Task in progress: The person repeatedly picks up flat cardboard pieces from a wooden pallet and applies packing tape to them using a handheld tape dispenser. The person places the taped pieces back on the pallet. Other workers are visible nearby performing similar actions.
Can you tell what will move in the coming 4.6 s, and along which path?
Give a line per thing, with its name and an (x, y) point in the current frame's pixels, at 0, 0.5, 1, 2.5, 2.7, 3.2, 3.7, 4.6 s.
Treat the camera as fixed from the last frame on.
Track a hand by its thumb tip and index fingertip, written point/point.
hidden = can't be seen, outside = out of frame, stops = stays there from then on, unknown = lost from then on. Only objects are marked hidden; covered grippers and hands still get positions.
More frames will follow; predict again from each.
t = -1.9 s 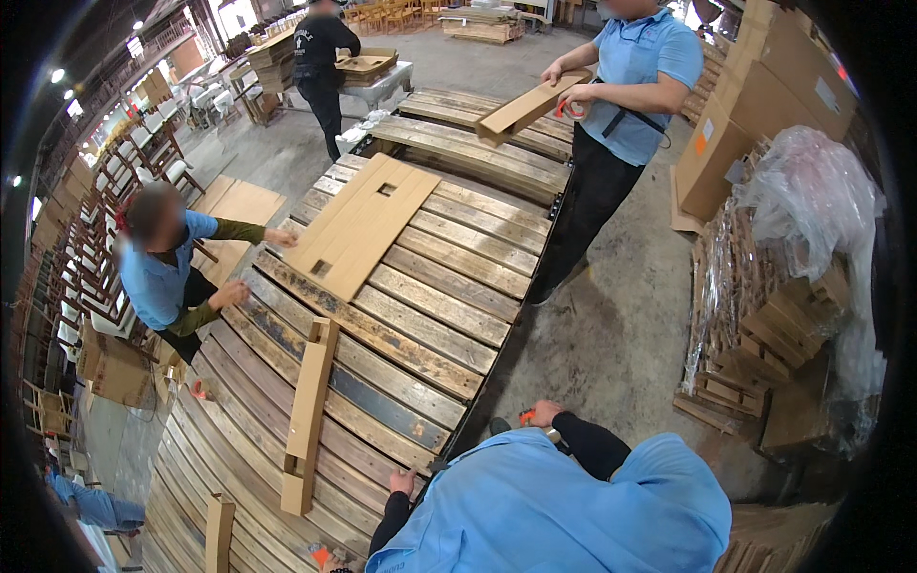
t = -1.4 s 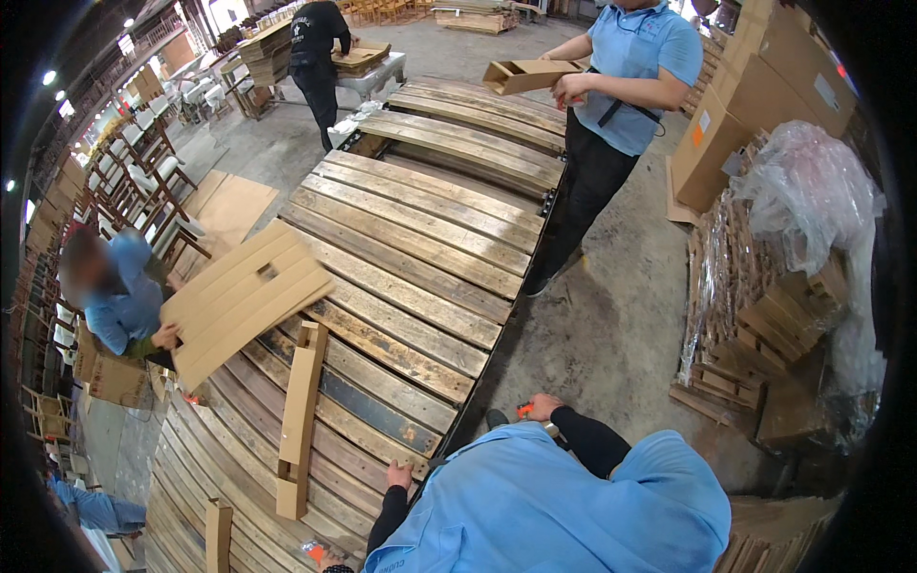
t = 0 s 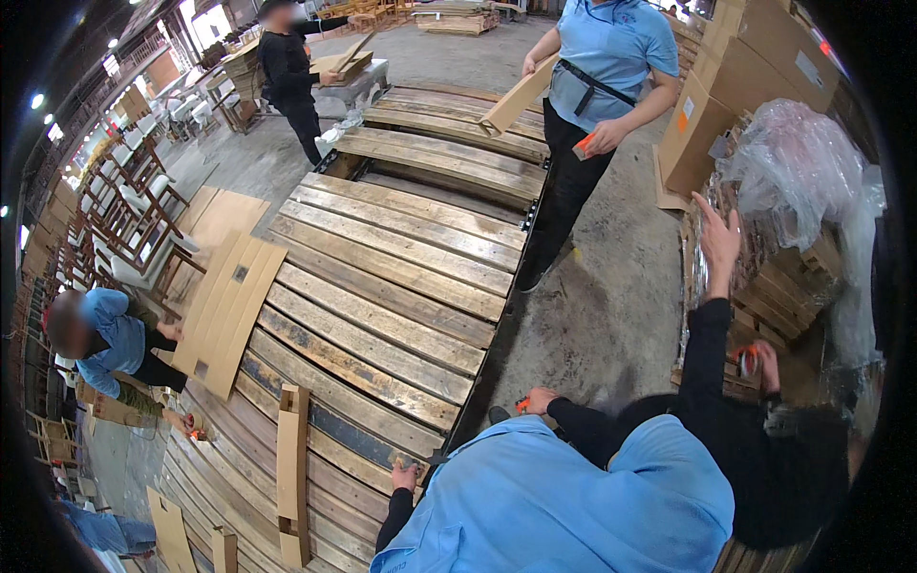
orange tape dispenser: (523, 404) (531, 399) (534, 385) (511, 332) (510, 321) (512, 310) (516, 300) (527, 287)
left hand: (417, 462)/(399, 458) (424, 457)/(407, 456) (429, 451)/(410, 450) (419, 432)/(401, 435) (439, 419)/(427, 423) (430, 390)/(406, 396) (441, 384)/(430, 391) (452, 361)/(441, 369)
right hand: (524, 414)/(531, 405) (532, 408)/(538, 399) (534, 396)/(541, 385) (518, 340)/(522, 337) (515, 326)/(518, 323) (516, 312)/(518, 310) (522, 303)/(524, 303) (533, 288)/(534, 288)

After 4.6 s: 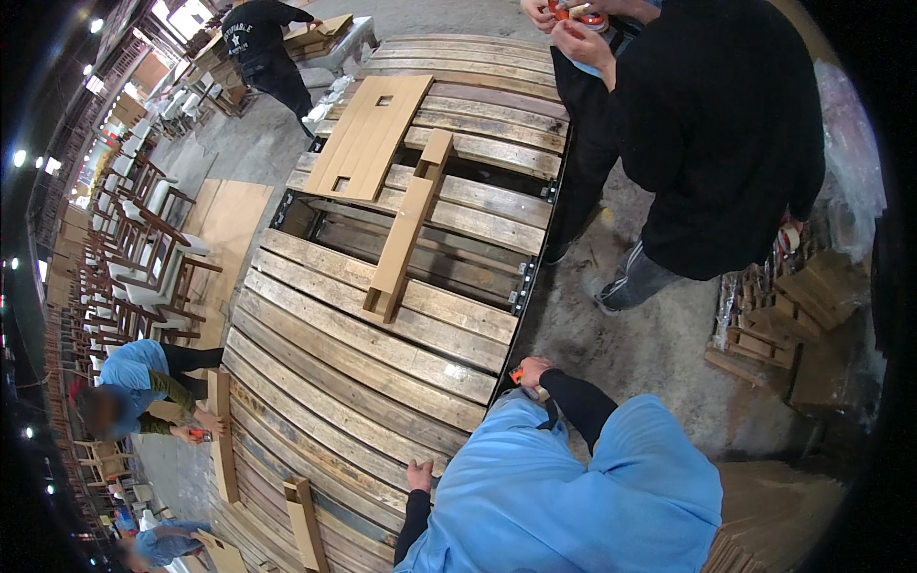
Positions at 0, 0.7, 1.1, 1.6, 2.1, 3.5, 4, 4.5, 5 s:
orange tape dispenser: (517, 375) (522, 360) (526, 351) (531, 339) (544, 326) (580, 303) (591, 296) (599, 289) (586, 279)
folded cardboard sleeve: (410, 222) (410, 222) (410, 222) (410, 222) (410, 222) (365, 363) (360, 377) stops
left hand: (429, 459)/(420, 463) (435, 446)/(424, 447) (440, 442)/(425, 441) (446, 428)/(436, 435) (465, 418)/(449, 422) (352, 418)/(334, 412) (429, 220)/(426, 217) (448, 281)/(445, 279) (464, 249)/(459, 245)
right hand: (524, 380)/(527, 374) (528, 365)/(531, 358) (532, 357)/(534, 349) (537, 344)/(538, 336) (547, 332)/(548, 324) (581, 303)/(576, 292) (594, 296)/(591, 286) (600, 285)/(594, 280) (590, 279)/(588, 272)

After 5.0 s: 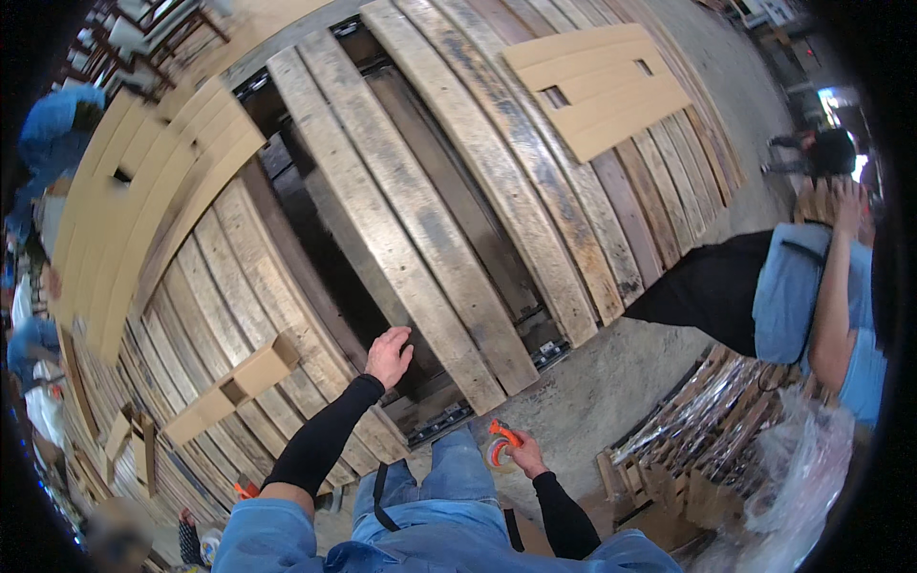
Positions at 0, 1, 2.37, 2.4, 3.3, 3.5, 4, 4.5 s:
orange tape dispenser: (502, 441) (490, 468) (610, 402) (608, 402) (609, 428) (602, 414) (513, 403) (498, 401)
creased cardboard piece with two square holes: (596, 87) (630, 127) (452, 448) (445, 452) (419, 387) (418, 398) (451, 419) (469, 422)
left hand: (410, 348)/(408, 336) (561, 175)/(551, 182) (351, 520)/(343, 521) (347, 524)/(337, 524) (458, 414)/(457, 406) (456, 424)/(457, 417) (437, 418)/(440, 388) (440, 393)/(417, 387)
right hand: (504, 450)/(510, 431) (491, 475)/(491, 464) (607, 405)/(601, 395) (606, 403)/(600, 393) (615, 433)/(607, 420) (608, 423)/(599, 410) (528, 416)/(514, 390) (511, 412)/(500, 382)

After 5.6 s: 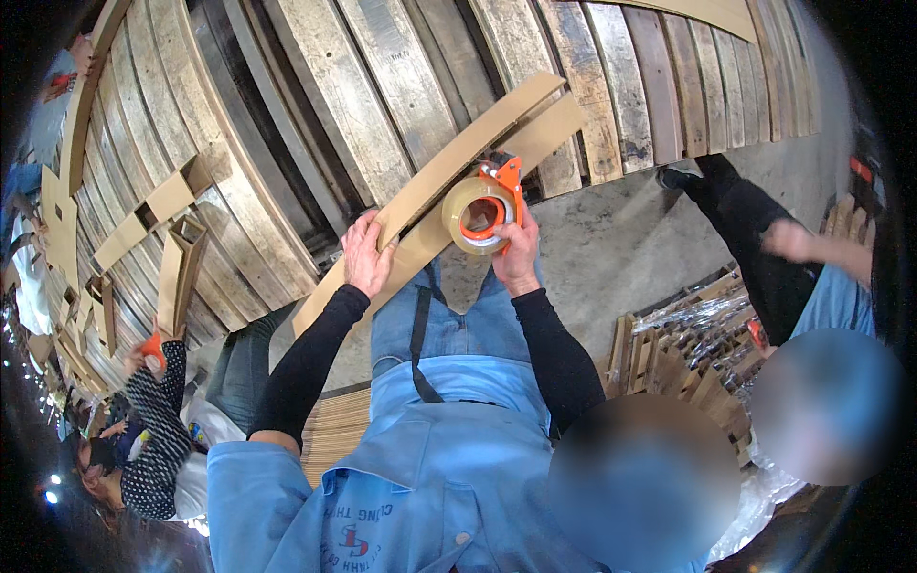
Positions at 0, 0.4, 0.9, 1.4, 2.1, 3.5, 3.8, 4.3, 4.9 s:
orange tape dispenser: (487, 206) (498, 169) (522, 176) (616, 198) (684, 134) (665, 142) (666, 149) (670, 125) (693, 134)
creased cardboard piece with two square holes: (430, 201) (431, 181) (442, 177) (512, 171) (600, 108) (603, 115) (614, 119) (652, 119) (665, 123)
left hand: (393, 244)/(382, 221) (402, 238)/(384, 220) (458, 231)/(426, 222) (487, 237)/(481, 225) (617, 125)/(613, 115) (602, 133)/(600, 112) (615, 129)/(627, 106) (630, 140)/(627, 113) (643, 131)/(620, 110)
right hand: (499, 229)/(499, 185) (509, 189)/(503, 154) (536, 194)/(528, 165) (626, 221)/(621, 186) (689, 151)/(702, 118) (674, 166)/(670, 142) (671, 171)/(670, 149) (674, 149)/(669, 119) (699, 160)/(696, 138)

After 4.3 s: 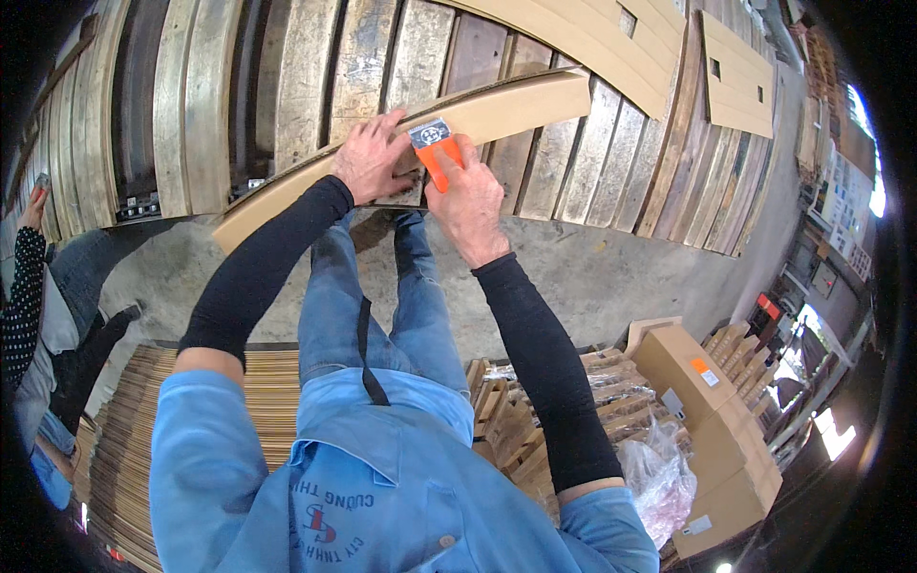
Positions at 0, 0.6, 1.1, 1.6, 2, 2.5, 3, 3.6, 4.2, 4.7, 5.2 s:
orange tape dispenser: (438, 155) (466, 171) (479, 173) (475, 187) (513, 233) (534, 289) (598, 229) (626, 248) (640, 221) (684, 226) (688, 206)
creased cardboard piece with two square holes: (401, 140) (426, 150) (439, 148) (442, 149) (423, 129) (225, 67) (226, 31) (226, 31) (226, 31) (226, 31) hidden
creased cardboard piece with two square holes: (738, 77) (738, 77) (738, 77) (738, 77) (738, 77) (738, 77) (738, 77) (731, 83) (709, 98) (617, 132) (544, 103)
left hand: (399, 166)/(404, 135) (416, 158)/(409, 132) (425, 172)/(425, 139) (475, 160)/(467, 133) (414, 153)/(426, 121) (208, 115)/(198, 83) (592, 159)/(596, 136) (688, 106)/(694, 92) (594, 66)/(593, 66) (366, 203)/(381, 193) (369, 159)/(367, 155)
right hand: (436, 183)/(438, 148) (467, 205)/(468, 176) (478, 206)/(481, 177) (470, 207)/(474, 186) (516, 240)/(516, 221) (536, 288)/(543, 278) (605, 236)/(605, 229) (635, 255)/(632, 246) (647, 232)/(648, 219) (676, 212)/(716, 215) (668, 169)/(692, 136)

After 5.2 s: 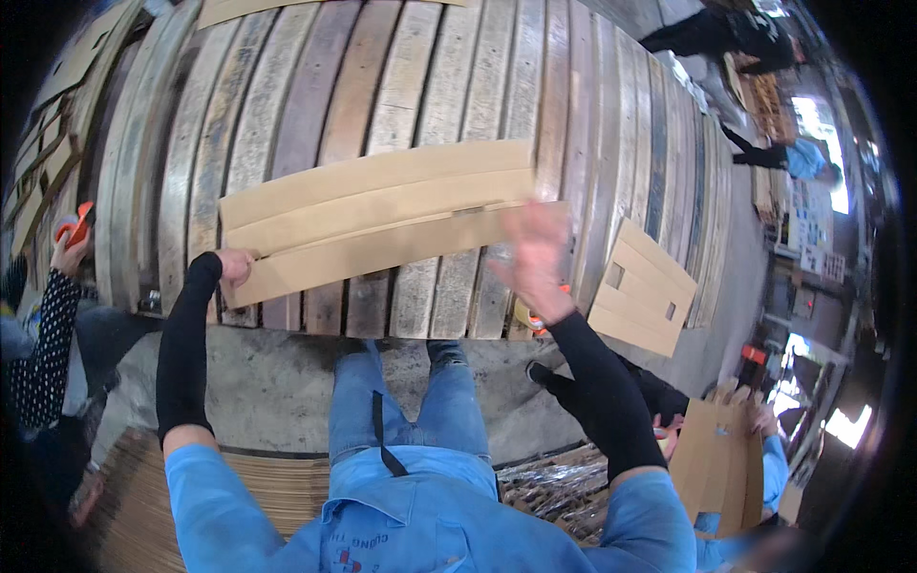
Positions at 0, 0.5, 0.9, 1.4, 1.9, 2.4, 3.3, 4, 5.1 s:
orange tape dispenser: (542, 312) (542, 312) (542, 312) (542, 312) (542, 312) (541, 305) (568, 233) (563, 270) (576, 288)
creased cardboard piece with two square holes: (384, 219) (407, 217) (431, 214) (446, 229) (469, 241) (491, 230) (500, 241) (493, 239) (518, 269)
left hand: (246, 284)/(246, 280) (331, 284)/(332, 264) (379, 272)/(376, 263) (397, 285)/(399, 281) (442, 267)/(443, 255) (471, 255)/(473, 244) (503, 268)/(503, 253) (519, 251)/(534, 236) (523, 281)/(509, 261)
right hand: (505, 264)/(519, 217) (446, 261)/(431, 219) (403, 200)/(394, 157) (444, 264)/(427, 236) (478, 262)/(468, 217) (541, 304)/(568, 307) (561, 239)/(555, 220) (559, 291)/(553, 267) (573, 309)/(566, 291)

